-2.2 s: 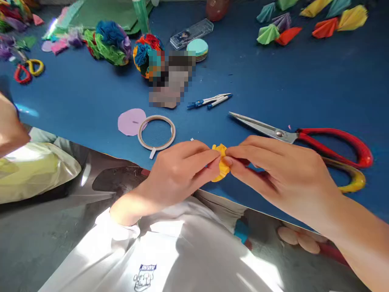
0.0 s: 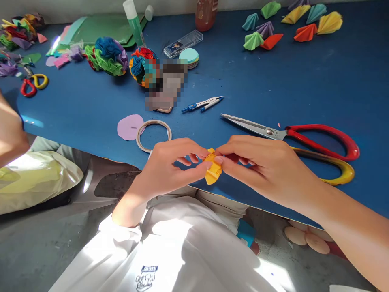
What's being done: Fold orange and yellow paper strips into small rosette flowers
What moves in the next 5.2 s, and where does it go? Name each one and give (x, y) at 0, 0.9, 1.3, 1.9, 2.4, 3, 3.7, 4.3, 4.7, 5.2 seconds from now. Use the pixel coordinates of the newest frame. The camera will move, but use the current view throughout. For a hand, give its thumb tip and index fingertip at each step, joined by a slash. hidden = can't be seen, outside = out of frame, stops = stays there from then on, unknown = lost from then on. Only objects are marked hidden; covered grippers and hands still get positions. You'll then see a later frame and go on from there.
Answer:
yellow-orange paper rosette: (212, 167) (210, 168) (210, 170) (211, 170) (216, 158) (217, 158) (215, 151) (215, 141) (211, 146) (213, 145)
left hand: (210, 164)/(210, 163) (209, 161)/(214, 164) (211, 162)/(212, 164) (212, 163)/(215, 165) (216, 158)/(211, 158) (209, 159)/(213, 151) (207, 153)/(205, 149) (206, 145)/(203, 138) (207, 151)/(204, 144) (204, 150)/(207, 143)
right hand: (219, 156)/(211, 159) (216, 161)/(212, 163) (218, 161)/(211, 163) (218, 158)/(209, 164) (223, 143)/(218, 136) (217, 140)/(204, 136) (214, 137)/(202, 138) (216, 155)/(214, 132) (212, 154)/(207, 138) (215, 152)/(210, 133)

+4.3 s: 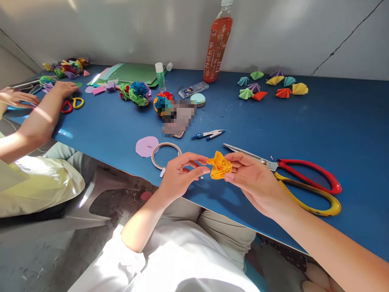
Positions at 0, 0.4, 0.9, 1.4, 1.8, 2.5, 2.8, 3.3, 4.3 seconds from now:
yellow-orange paper rosette: (219, 165) (216, 170) (218, 169) (216, 169) (219, 166) (217, 168) (217, 174) (217, 180) (213, 174)
left hand: (212, 168)/(209, 162) (213, 173)/(210, 167) (210, 172)/(213, 166) (211, 172)/(206, 158) (212, 172)/(208, 162) (214, 174)/(208, 159) (216, 177)/(209, 167) (215, 177)/(216, 174) (212, 171)/(216, 171)
right hand: (220, 176)/(218, 159) (217, 175)/(213, 163) (220, 174)/(215, 159) (218, 175)/(217, 154) (226, 169)/(230, 148) (226, 164)/(224, 150) (223, 166)/(219, 155) (220, 166)/(216, 166) (213, 179)/(212, 179)

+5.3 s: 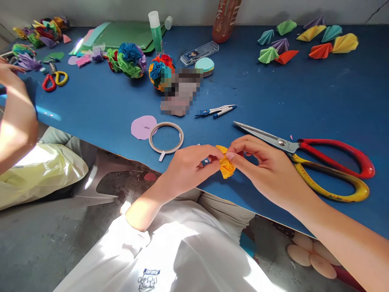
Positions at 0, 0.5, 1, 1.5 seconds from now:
right hand: (225, 150)/(228, 161) (220, 156)/(223, 163) (228, 157)/(227, 162) (227, 158)/(228, 165)

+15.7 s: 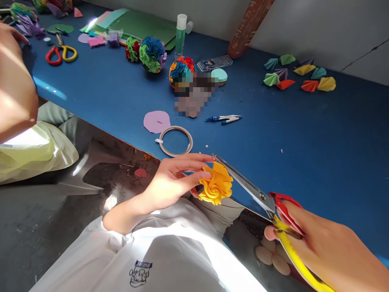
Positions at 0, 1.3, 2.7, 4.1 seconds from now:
yellow-orange paper rosette: (216, 183) (218, 162) (217, 157) (211, 155)
large scissors with red and yellow handles: hidden (304, 165) (289, 151) (289, 151)
left hand: (212, 173)/(214, 173) (214, 157)/(218, 159) (215, 152)/(220, 154) (208, 144)/(214, 148)

